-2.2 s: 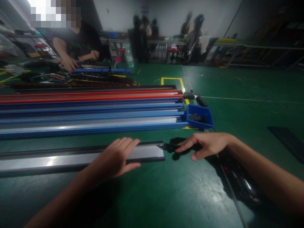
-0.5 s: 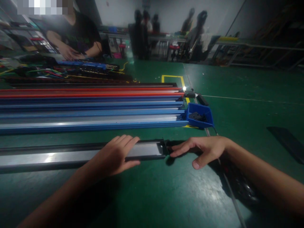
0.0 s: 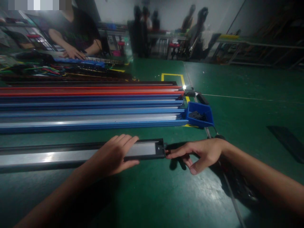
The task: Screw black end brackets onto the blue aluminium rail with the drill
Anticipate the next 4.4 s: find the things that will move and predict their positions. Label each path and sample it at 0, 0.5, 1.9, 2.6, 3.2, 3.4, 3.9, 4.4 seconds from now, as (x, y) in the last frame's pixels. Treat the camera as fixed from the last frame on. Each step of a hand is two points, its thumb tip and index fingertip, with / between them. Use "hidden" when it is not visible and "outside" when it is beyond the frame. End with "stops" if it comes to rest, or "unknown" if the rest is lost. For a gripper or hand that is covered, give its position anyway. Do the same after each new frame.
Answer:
right hand: (196, 180)/(166, 158) (173, 152)/(162, 133) (182, 124)/(177, 123) (201, 113)/(196, 112) (198, 117)/(194, 113) (199, 117)/(195, 115) (198, 116)/(199, 116) (201, 118)/(198, 116)

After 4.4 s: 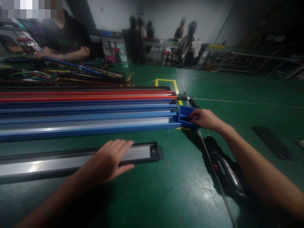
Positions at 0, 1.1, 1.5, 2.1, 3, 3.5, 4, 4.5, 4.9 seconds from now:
right hand: (193, 120)/(190, 119) (194, 120)/(191, 122) (191, 118)/(193, 122) (195, 124)/(192, 124) (193, 122)/(192, 124) (192, 122)/(192, 122) (194, 122)/(195, 122) (195, 121)/(194, 122) (193, 121)/(192, 122)

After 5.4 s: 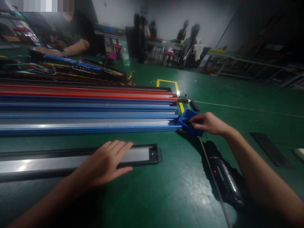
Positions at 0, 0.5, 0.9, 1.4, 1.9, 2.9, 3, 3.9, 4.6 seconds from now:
black end bracket: hidden hidden hidden hidden hidden (196, 116) (194, 119) (171, 146) (172, 147)
right hand: (193, 126)/(189, 126) (194, 126)/(190, 126) (192, 125)/(189, 125) (192, 126)/(188, 128) (190, 124)/(186, 119) (198, 118)/(196, 116) unknown

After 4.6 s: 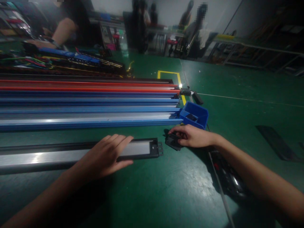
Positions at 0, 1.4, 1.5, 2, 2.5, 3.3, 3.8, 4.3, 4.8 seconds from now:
black end bracket: (173, 141) (177, 139) (177, 140) (178, 138) (179, 140) (181, 141) stops
right hand: (179, 142)/(169, 136) (183, 140)/(178, 138) (182, 140)/(176, 138) (179, 141)/(171, 136) (180, 145)/(176, 140) (182, 146)/(177, 142) (186, 146)/(182, 145) stops

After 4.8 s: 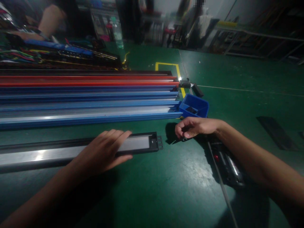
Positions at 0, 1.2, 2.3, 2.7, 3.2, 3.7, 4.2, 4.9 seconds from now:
black end bracket: (181, 137) (181, 146) (178, 132) (177, 132) (178, 134) (178, 137) (165, 172) (163, 186)
left hand: (127, 155)/(130, 135) (128, 155)/(130, 135) (127, 155)/(130, 136) (128, 154)/(130, 136) (128, 154)/(130, 135) (129, 154)/(131, 135) (138, 168)/(146, 154) (152, 176)/(159, 176)
right hand: (185, 140)/(183, 138) (192, 157)/(174, 142) (181, 141)/(169, 124) (185, 145)/(167, 126) (187, 145)/(166, 127) (188, 147)/(167, 131) (176, 184)/(156, 174) (168, 150)/(160, 196)

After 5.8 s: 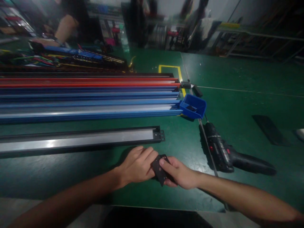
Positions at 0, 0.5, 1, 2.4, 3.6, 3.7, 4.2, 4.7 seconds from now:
black end bracket: (161, 169) (160, 170) (159, 170) (162, 160) (159, 160) (157, 158) (154, 156) (155, 156)
black cordless drill: (223, 154) (223, 154) (223, 154) (221, 152) (285, 185) (273, 192) (231, 190) (231, 189)
left hand: (156, 162)/(154, 162) (158, 163)/(153, 164) (155, 164)/(152, 165) (157, 161)/(153, 169) (155, 158)/(155, 164) (155, 157)/(155, 165) (154, 153)/(153, 160) (154, 154)/(152, 160)
right hand: (160, 158)/(163, 178) (159, 160)/(164, 176) (157, 164)/(159, 173) (230, 161)/(226, 145) outside/(239, 200) outside/(229, 200) (223, 218)/(205, 203) (223, 219)/(206, 200)

